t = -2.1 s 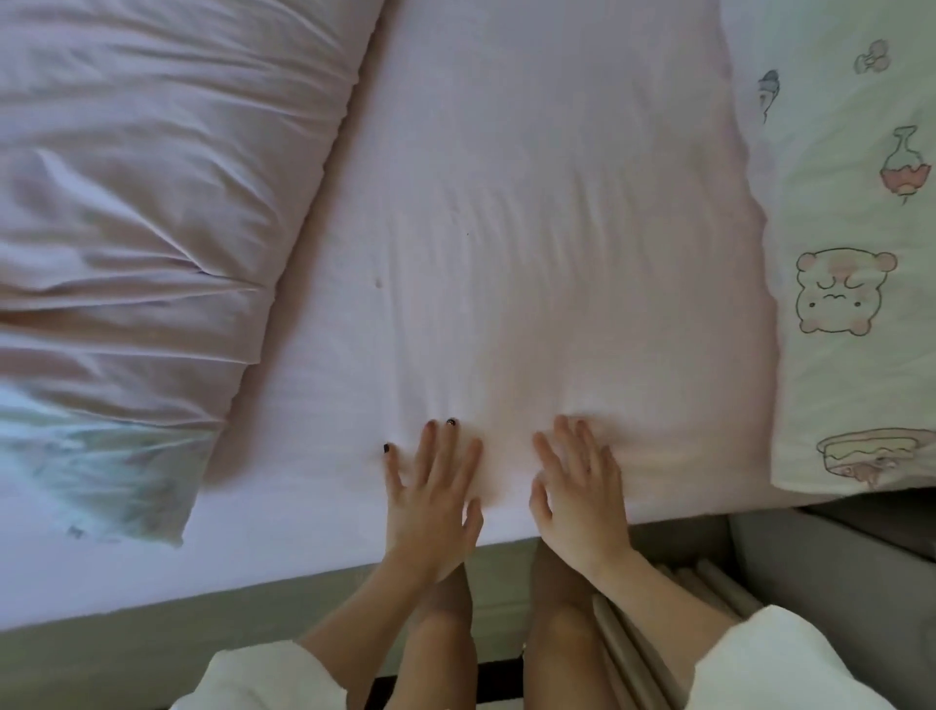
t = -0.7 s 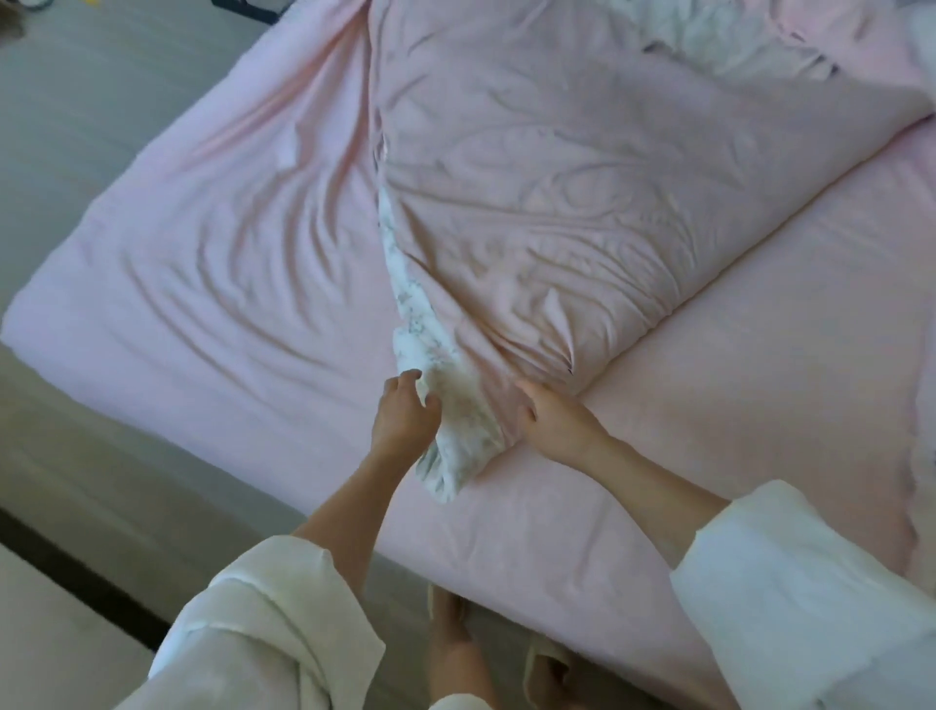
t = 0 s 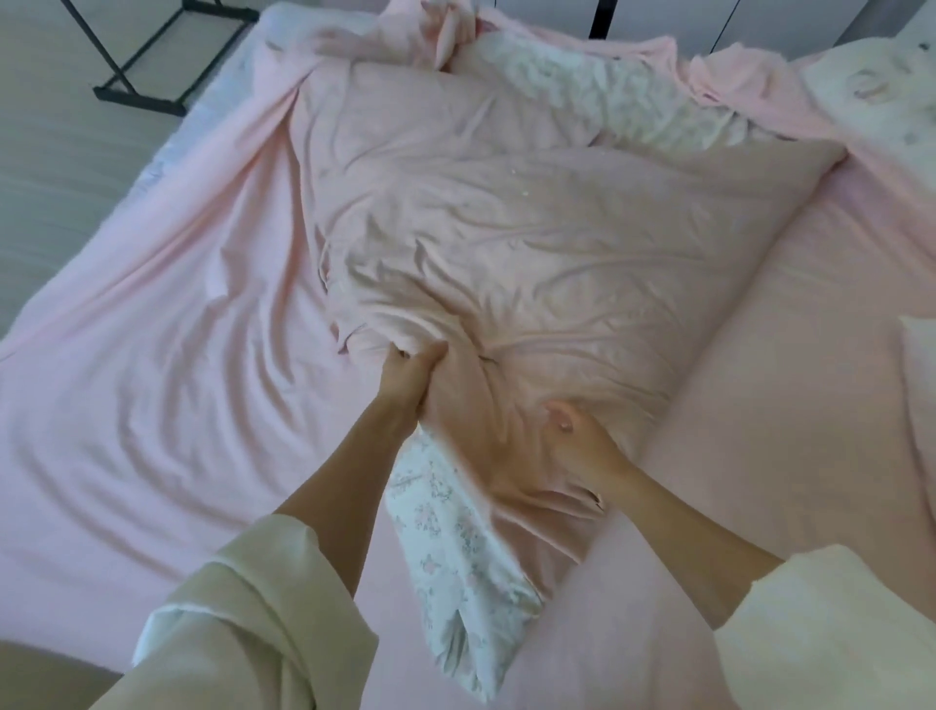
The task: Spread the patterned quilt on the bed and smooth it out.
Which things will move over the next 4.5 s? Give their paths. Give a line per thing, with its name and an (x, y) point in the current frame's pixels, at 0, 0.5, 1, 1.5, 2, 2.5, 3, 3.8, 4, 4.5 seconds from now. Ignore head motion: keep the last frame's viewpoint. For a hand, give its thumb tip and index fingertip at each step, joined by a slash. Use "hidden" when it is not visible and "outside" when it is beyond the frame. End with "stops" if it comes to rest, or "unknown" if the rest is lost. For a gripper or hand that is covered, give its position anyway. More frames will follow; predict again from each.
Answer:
pink and floral quilt: (526, 278) (543, 279) (648, 332) (684, 361) (631, 387) (617, 338) (617, 338) (596, 316) (581, 279) (581, 279)
left hand: (444, 342)/(418, 334) (669, 477)/(701, 429) outside/(925, 513) outside/(877, 653) outside/(809, 653) (722, 621)/(711, 564) (492, 472)/(478, 413) (357, 532)/(351, 477) (272, 533)/(267, 479) (98, 476)/(108, 431)
right hand: (548, 422)/(541, 401) (745, 325)/(714, 314) outside outside outside/(903, 685) (858, 671)/(843, 661) (561, 482)/(560, 466) (424, 482)/(440, 452) (347, 487)/(363, 454) (189, 456)/(223, 430)

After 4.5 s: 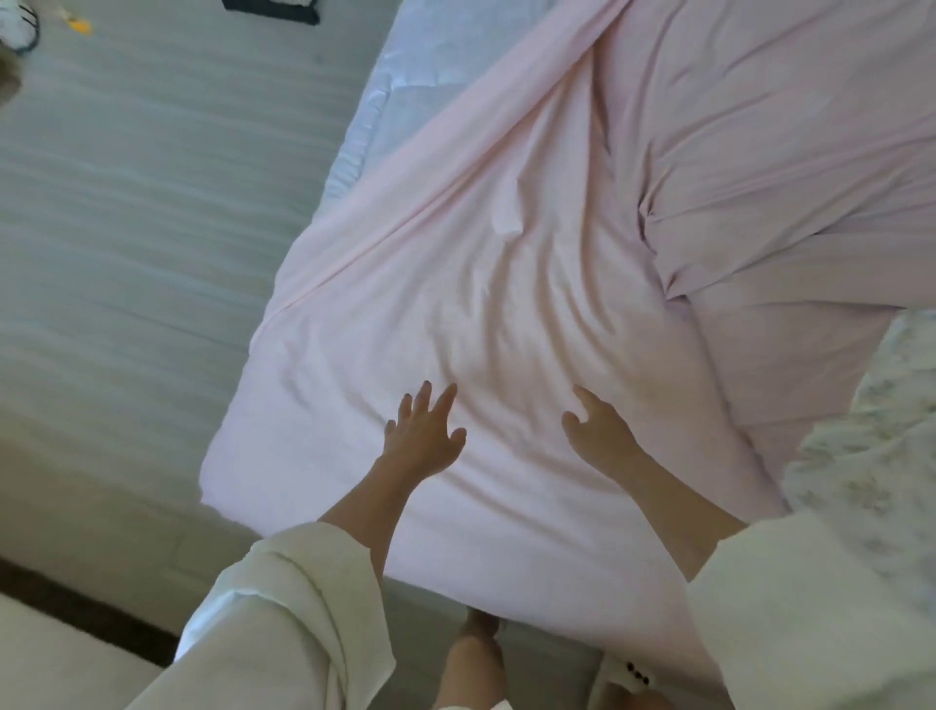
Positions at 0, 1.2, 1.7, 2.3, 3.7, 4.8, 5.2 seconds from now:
pink bed sheet: (497, 322) (497, 322) (497, 322) (497, 322) (517, 204) (511, 181) (506, 169)
left hand: (460, 425)/(450, 378) (161, 260)/(176, 246) (137, 138)/(164, 134) outside outside (439, 7)/(434, 33) (424, 14)/(431, 17)
right hand: (567, 411)/(574, 383) (283, 280)/(306, 275) (294, 200)/(320, 205) (450, 54)/(484, 82) outside (359, 152)/(370, 144) (412, 117)/(423, 131)

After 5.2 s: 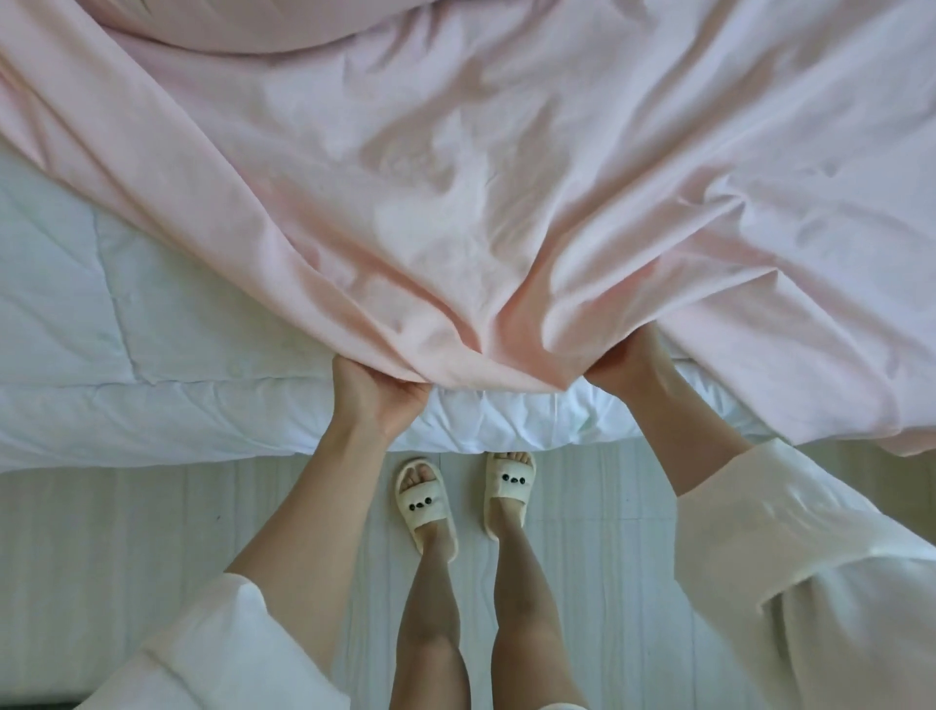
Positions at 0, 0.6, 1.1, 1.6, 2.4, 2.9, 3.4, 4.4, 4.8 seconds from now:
pink bed sheet: (541, 176) (568, 183) (544, 291) (507, 367) (757, 305) (871, 220) (826, 237) (893, 260) (902, 239)
left hand: (393, 321)/(405, 301) (353, 361)/(361, 321) (315, 533)/(339, 507) (336, 661)/(319, 665) (712, 550)/(669, 530) (868, 459)/(870, 469) (827, 414)/(819, 428) outside/(927, 473) outside/(896, 444)
right hand: (601, 271)/(574, 274) (697, 303)/(682, 284) (656, 556)/(656, 546) (613, 653)/(619, 655) outside/(898, 602) outside (909, 456)/(884, 453) outside outside

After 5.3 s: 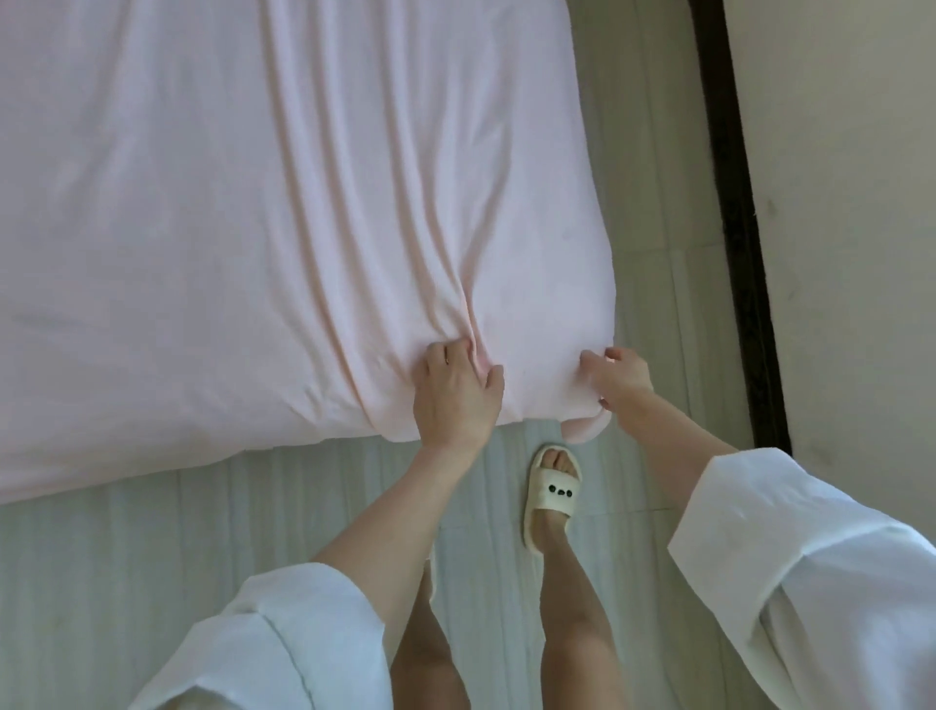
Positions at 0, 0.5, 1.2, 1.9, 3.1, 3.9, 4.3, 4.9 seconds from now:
pink bed sheet: (307, 205) (357, 177) (345, 166) (368, 155) (338, 179) (216, 208) (189, 254) (159, 260)
left hand: (491, 365)/(464, 351) (479, 341)/(474, 358) (503, 347)/(497, 355) (548, 360)/(535, 347) (497, 311)/(483, 259) (333, 408)/(310, 369) (237, 445)/(238, 424) (166, 442)/(169, 433)
right hand: (584, 353)/(593, 350) (631, 356)/(624, 362) (616, 355)/(616, 360) (684, 370)/(682, 371) (549, 279)/(549, 235) (477, 382)/(460, 355) (362, 432)/(319, 381) (299, 436)/(275, 397)

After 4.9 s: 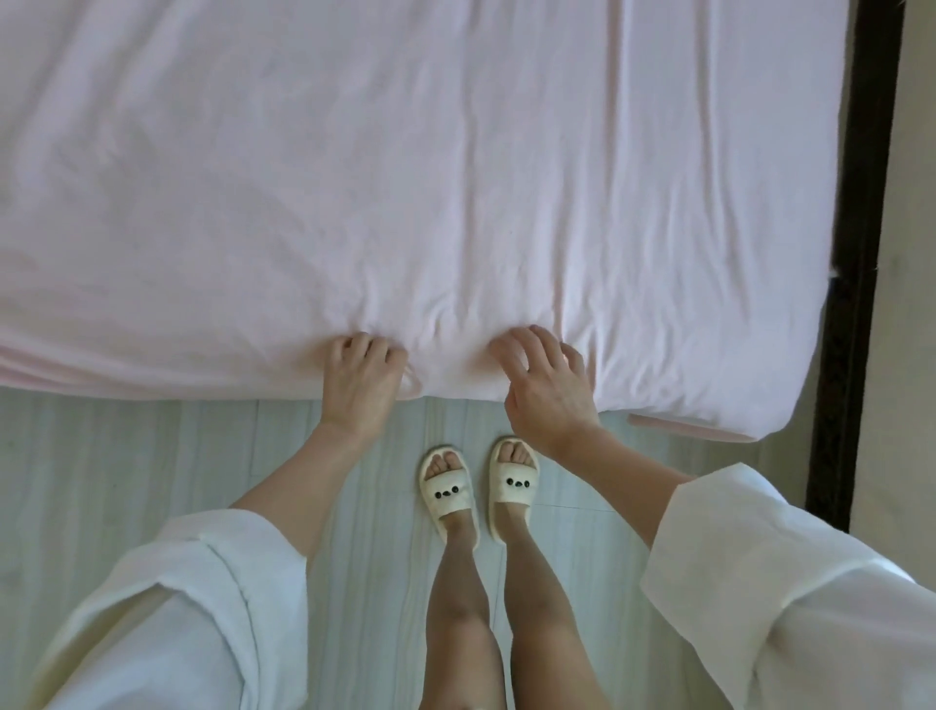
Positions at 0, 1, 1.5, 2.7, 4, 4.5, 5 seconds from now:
pink bed sheet: (424, 190) (418, 194) (418, 180) (147, 125) (106, 112) (20, 102) outside
left hand: (374, 374)/(383, 366) (369, 371)/(364, 372) (353, 383)/(348, 381) (96, 381)/(103, 314) outside/(18, 304) outside outside
right hand: (526, 398)/(503, 354) (504, 395)/(491, 346) (500, 396)/(482, 350) (199, 358)/(198, 289) (133, 336)/(140, 329) outside outside

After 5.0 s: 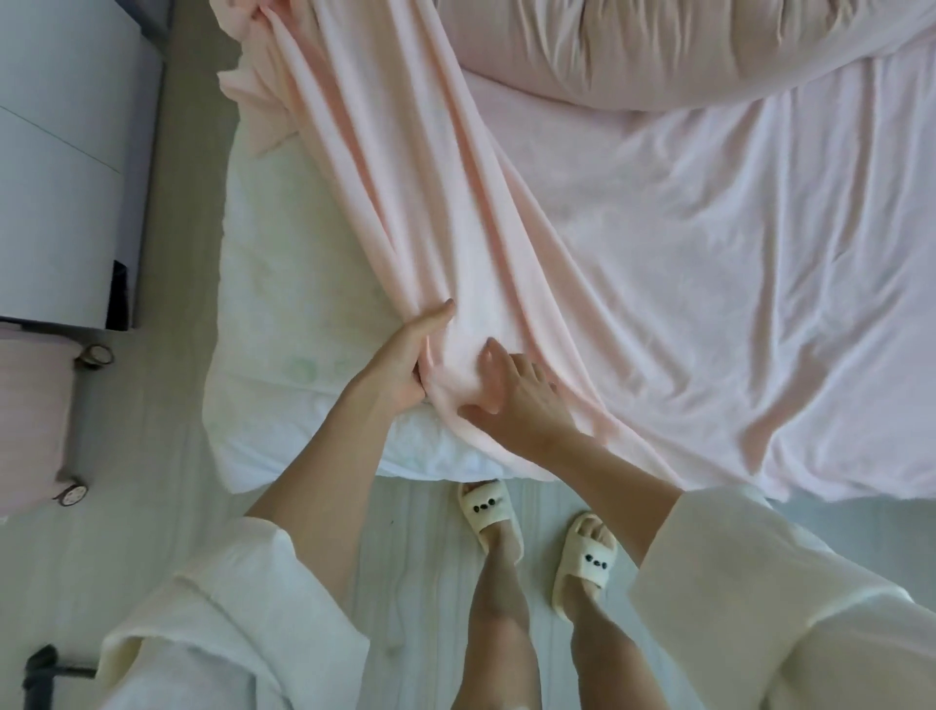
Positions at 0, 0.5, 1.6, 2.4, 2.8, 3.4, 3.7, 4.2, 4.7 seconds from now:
pink bed sheet: (658, 278) (582, 275) (352, 373) (320, 319) (320, 319) (365, 227) (358, 234) (285, 229) (180, 223)
left hand: (460, 310)/(475, 317) (335, 383)/(348, 367) (151, 564)/(130, 584) (169, 538)/(183, 533) (145, 449)/(156, 449) (183, 286)/(211, 300) (199, 286)/(212, 287) (138, 280)/(129, 284) (22, 341)/(25, 355)
right hand: (468, 403)/(488, 347) (441, 440)/(432, 435) (306, 556)/(293, 514) (276, 518)/(278, 493) (226, 427)/(227, 406) (257, 351)/(273, 277) (265, 351)/(275, 276) (262, 351)/(277, 276) (172, 340)/(184, 305)

